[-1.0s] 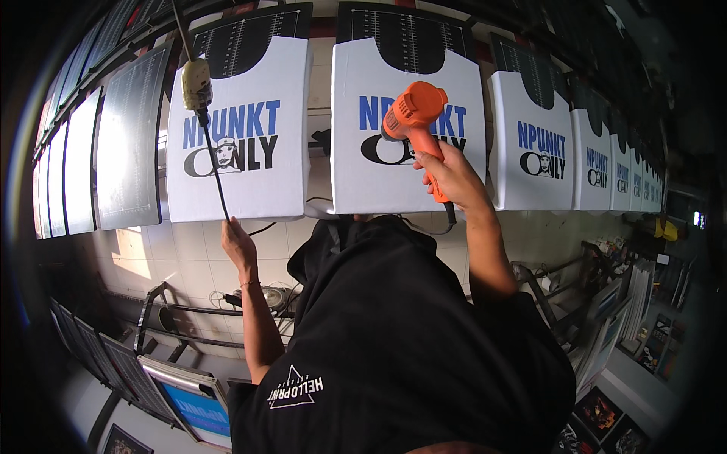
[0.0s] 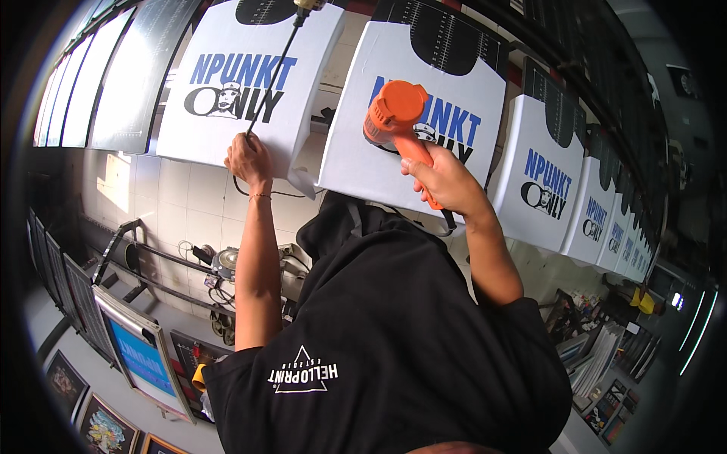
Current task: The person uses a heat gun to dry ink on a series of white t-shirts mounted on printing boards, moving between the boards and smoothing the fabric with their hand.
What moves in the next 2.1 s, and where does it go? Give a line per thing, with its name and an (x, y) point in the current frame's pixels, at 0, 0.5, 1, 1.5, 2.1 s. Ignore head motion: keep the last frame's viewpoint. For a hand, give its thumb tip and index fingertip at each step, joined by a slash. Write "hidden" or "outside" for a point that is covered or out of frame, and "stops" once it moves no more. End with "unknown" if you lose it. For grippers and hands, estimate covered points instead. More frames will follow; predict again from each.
orange heat gun: (400, 121) (423, 137) (449, 120) (463, 113) (469, 125)
right hand: (406, 159)/(407, 162) (431, 177)/(429, 175) (451, 158)/(446, 157) (462, 147)/(456, 150) (467, 161)/(461, 159)

